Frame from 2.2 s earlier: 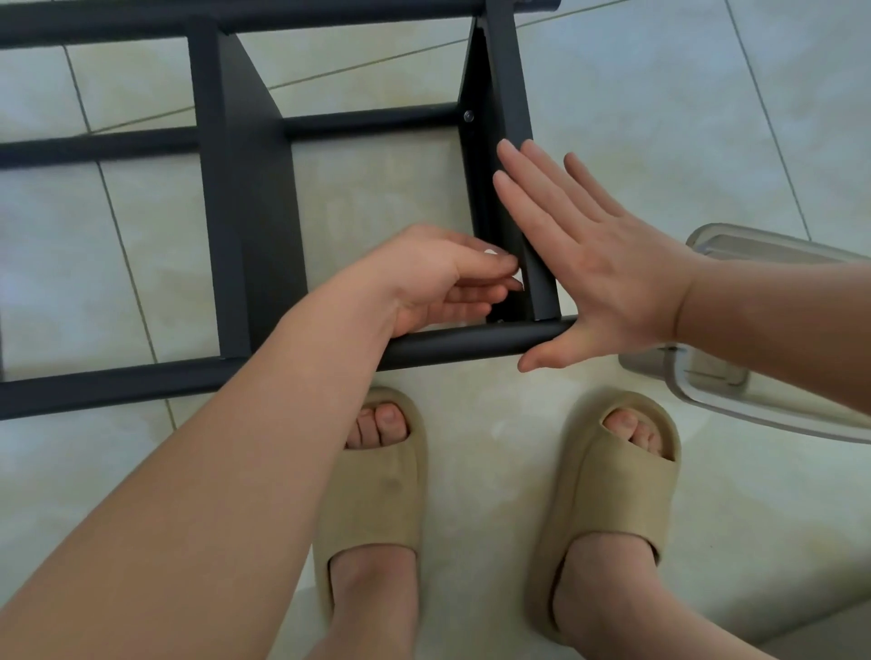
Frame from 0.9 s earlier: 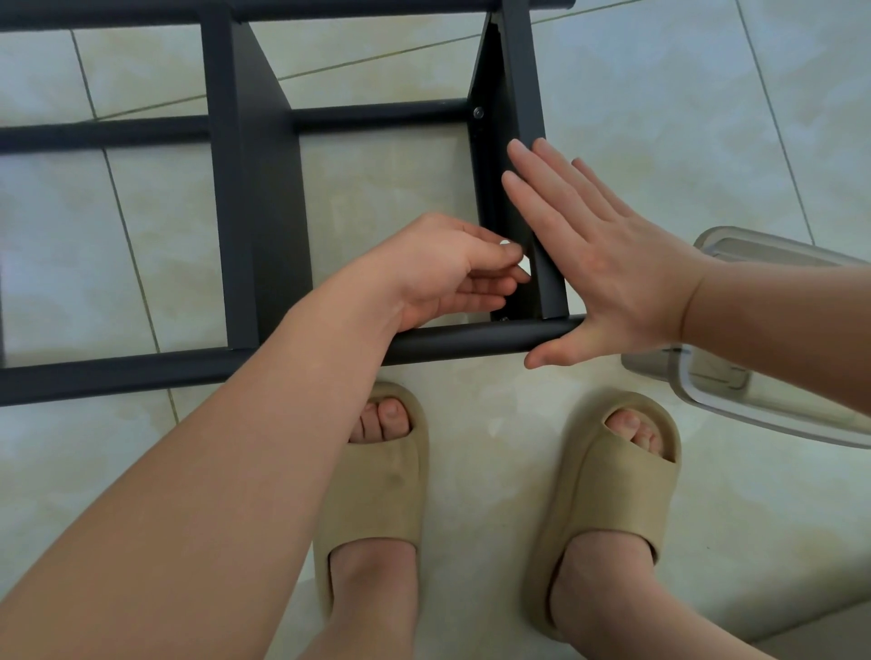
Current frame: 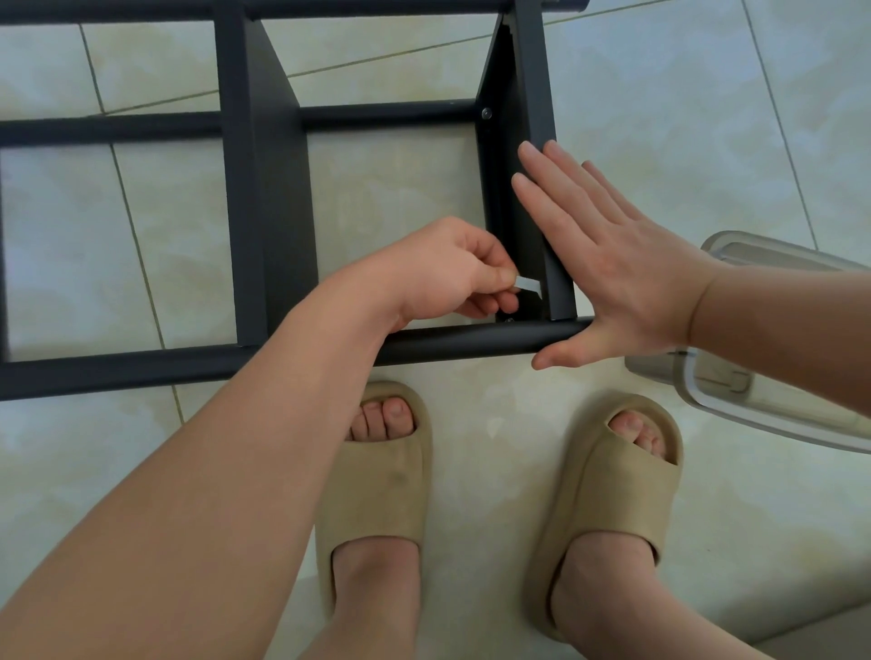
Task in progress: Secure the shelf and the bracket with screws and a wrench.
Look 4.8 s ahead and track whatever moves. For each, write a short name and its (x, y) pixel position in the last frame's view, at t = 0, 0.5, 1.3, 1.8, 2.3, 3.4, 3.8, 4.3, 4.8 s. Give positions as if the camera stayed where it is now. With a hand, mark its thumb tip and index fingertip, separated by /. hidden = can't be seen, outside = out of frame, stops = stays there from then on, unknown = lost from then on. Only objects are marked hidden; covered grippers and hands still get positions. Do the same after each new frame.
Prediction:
small silver wrench: (524, 284) (530, 303) (529, 280) (531, 261) (532, 261) (524, 280) (529, 294) (518, 296) (529, 274)
left hand: (506, 277)/(511, 289) (516, 313)/(512, 327) (532, 265)/(525, 269) (528, 247)/(527, 248) (528, 255)/(528, 260) (504, 278)/(510, 287) (516, 302)/(520, 310) (509, 296)/(516, 290) (533, 252)/(524, 255)

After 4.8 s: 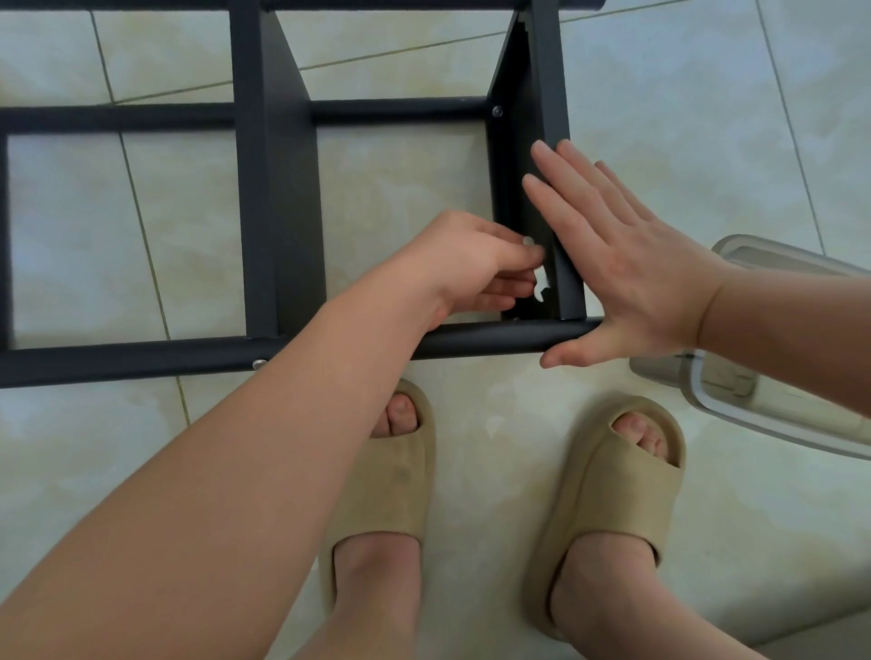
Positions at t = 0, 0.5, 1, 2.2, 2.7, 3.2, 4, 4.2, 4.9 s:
small silver wrench: (539, 274) (544, 265) (542, 262) (533, 282) (539, 296) (539, 279) (543, 267) stops
left hand: (543, 251)/(534, 254) (542, 247)/(537, 243) (542, 251)/(539, 251) (512, 279)/(526, 290) (528, 314)/(527, 314) (538, 270)/(537, 269) (542, 247)/(544, 250) (541, 246)/(542, 251) (533, 249)/(536, 257)

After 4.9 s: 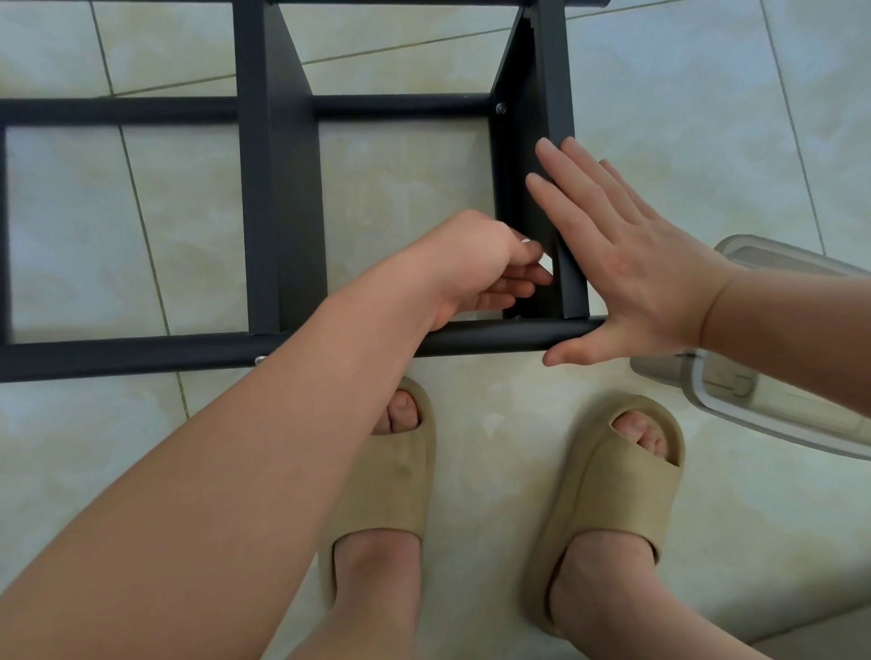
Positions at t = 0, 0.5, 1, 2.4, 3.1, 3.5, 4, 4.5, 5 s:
small silver wrench: (543, 260) (539, 269) (540, 286) (539, 274) (547, 261) (545, 261) (542, 262) (538, 270) (535, 279)
left hand: (536, 247)/(540, 255) (524, 257)/(535, 265) (521, 287)/(533, 298) (538, 260)/(535, 253) (542, 252)/(542, 242) (538, 242)/(544, 252) (535, 247)/(543, 257) (526, 254)/(538, 267) (514, 269)/(533, 280)

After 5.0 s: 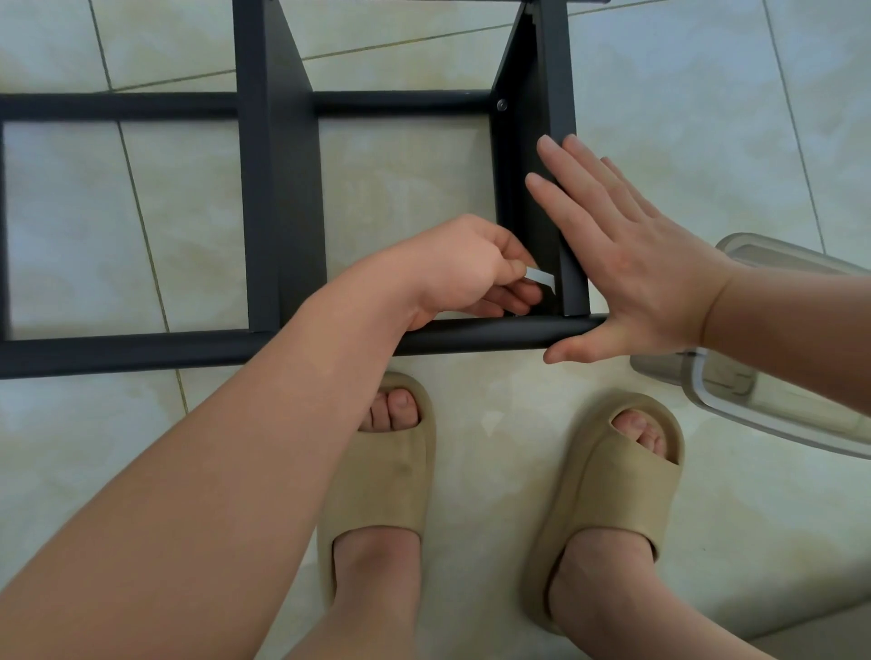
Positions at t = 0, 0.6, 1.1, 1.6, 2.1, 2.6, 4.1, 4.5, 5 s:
small silver wrench: (536, 276) (537, 296) (525, 287) (543, 269) (547, 249) (548, 251) (542, 261) (539, 272) (538, 289)
left hand: (515, 267)/(534, 278) (521, 305)/(530, 313) (509, 270)/(522, 279) (542, 253)/(540, 256) (545, 229)/(549, 231) (544, 235)/(547, 239) (531, 249)/(541, 261) (518, 262)/(537, 273) (521, 292)/(533, 301)

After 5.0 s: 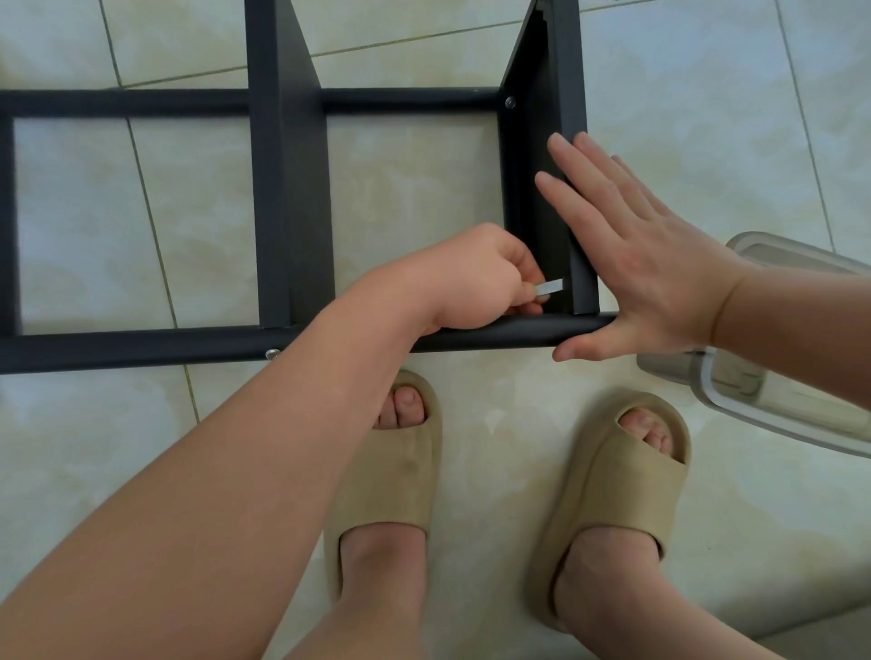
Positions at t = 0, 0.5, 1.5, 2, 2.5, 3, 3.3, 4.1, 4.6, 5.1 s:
small silver wrench: (547, 287) (542, 292) outside outside (557, 326) (552, 610) (540, 638) (559, 636) (672, 644) (687, 602)
black metal shelf rack: (290, 162) (290, 162) (290, 162) (278, 233) (65, 489) (158, 575) (186, 577) (210, 537) stops
left hand: (530, 290)/(542, 299) (517, 300)/(528, 309) outside outside (465, 377)/(455, 327) (512, 625)/(485, 626) (489, 636)/(471, 654) (536, 651)/(484, 625) (674, 638)/(665, 646) (684, 559)/(703, 599)
right hand: (541, 342)/(546, 171) (543, 351)/(543, 179) (566, 17)/outside (646, 36)/outside (777, 594)/outside outside outside outside/(744, 428) outside/(747, 432) outside/(741, 429)

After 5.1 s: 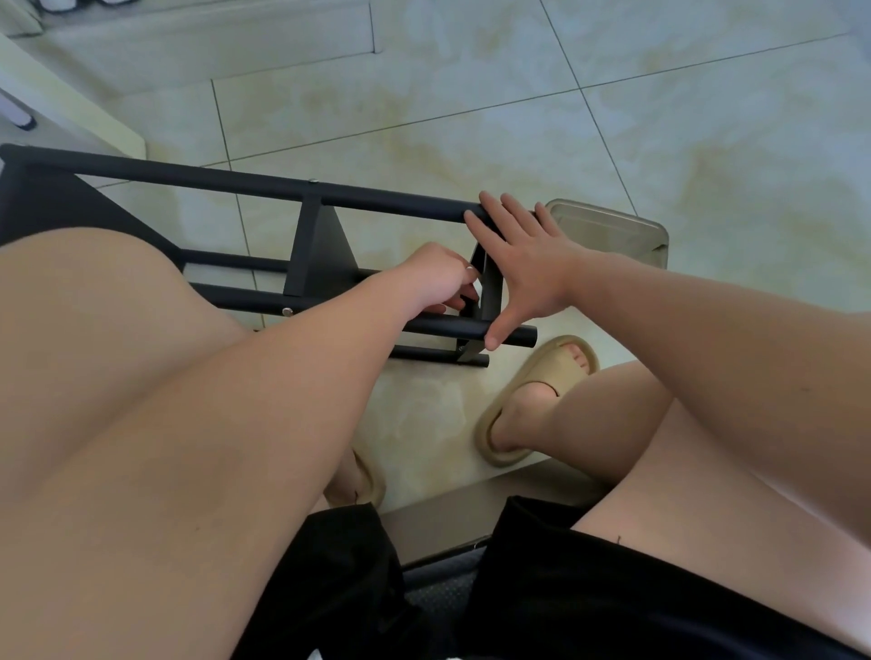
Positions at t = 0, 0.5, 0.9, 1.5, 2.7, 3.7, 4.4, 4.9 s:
small silver wrench: (475, 282) (478, 277) (479, 280) (475, 287) (466, 307) (477, 273) (478, 282) (477, 283)
left hand: (472, 267)/(476, 274) (479, 262)/(476, 267) (478, 267)/(476, 271) (469, 275)/(474, 284) (454, 302)/(461, 309) (475, 263)/(472, 262) (479, 270)/(477, 274) (471, 273)/(475, 281)

